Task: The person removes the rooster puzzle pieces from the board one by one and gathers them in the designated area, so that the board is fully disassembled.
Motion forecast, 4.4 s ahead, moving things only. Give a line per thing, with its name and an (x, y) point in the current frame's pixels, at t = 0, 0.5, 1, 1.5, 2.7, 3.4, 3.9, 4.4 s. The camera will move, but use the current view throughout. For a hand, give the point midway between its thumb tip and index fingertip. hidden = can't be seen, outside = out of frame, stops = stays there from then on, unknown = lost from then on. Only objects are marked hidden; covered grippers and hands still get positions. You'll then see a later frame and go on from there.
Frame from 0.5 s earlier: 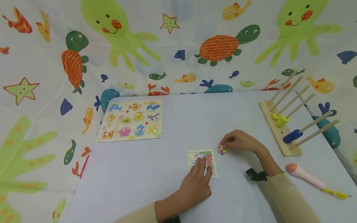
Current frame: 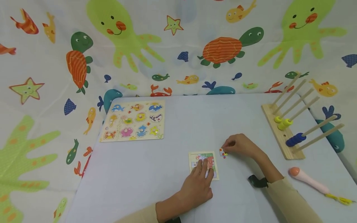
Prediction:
light blue puzzle piece: (202, 157) (202, 157) (202, 157) (201, 159) (202, 160) (201, 160) (219, 150) (232, 153)
right hand: (221, 151) (222, 151) (211, 148) (198, 158) (197, 156) (198, 157) (218, 148) (232, 151)

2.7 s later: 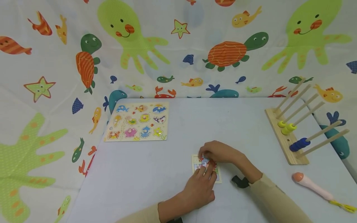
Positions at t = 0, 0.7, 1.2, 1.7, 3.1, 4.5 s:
light blue puzzle piece: (205, 162) (204, 162) (222, 153) (236, 156) (237, 155) hidden
right hand: (201, 158) (201, 159) (222, 150) (235, 154) (232, 152) (208, 162)

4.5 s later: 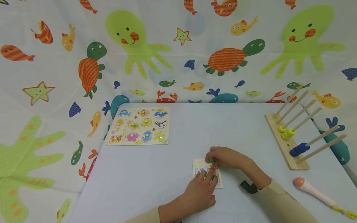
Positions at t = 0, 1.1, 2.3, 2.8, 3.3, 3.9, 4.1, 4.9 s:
green and red corner puzzle piece: (213, 163) (213, 164) (212, 164) (212, 165) (222, 157) (247, 161) stops
right hand: (209, 165) (210, 166) (211, 163) (211, 163) (220, 155) (247, 159) stops

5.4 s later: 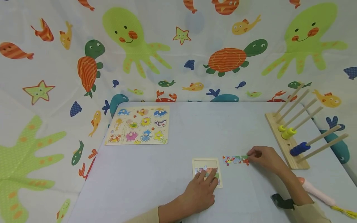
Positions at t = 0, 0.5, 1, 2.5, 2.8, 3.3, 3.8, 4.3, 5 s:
blue and yellow puzzle piece: (197, 170) (197, 170) (197, 170) (198, 173) (199, 173) (199, 173) (203, 168) (229, 169) (229, 170)
right hand: (247, 159) (246, 158) (232, 155) (200, 171) (199, 171) (200, 172) (206, 166) (231, 169) (230, 169)

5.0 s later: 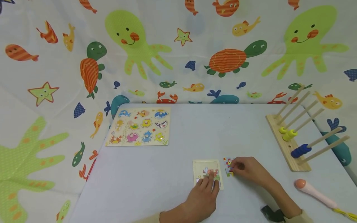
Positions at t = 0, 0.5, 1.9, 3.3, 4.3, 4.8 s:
multicolored rooster body puzzle piece: (206, 171) (206, 171) (206, 171) (207, 172) (208, 170) (233, 165)
right hand: (231, 171) (230, 170) (226, 157) (207, 172) (209, 169) (235, 164)

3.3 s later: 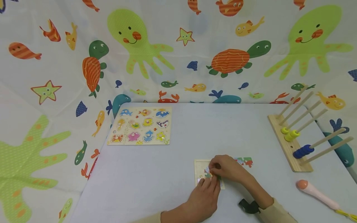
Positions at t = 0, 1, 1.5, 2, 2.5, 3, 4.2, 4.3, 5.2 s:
multicolored rooster body puzzle piece: (208, 172) (209, 171) (234, 166) (242, 171) (240, 171) (240, 170) hidden hidden hidden
right hand: (208, 172) (210, 170) (236, 165) (242, 171) (241, 170) (241, 170) (221, 170) (218, 171) (217, 175)

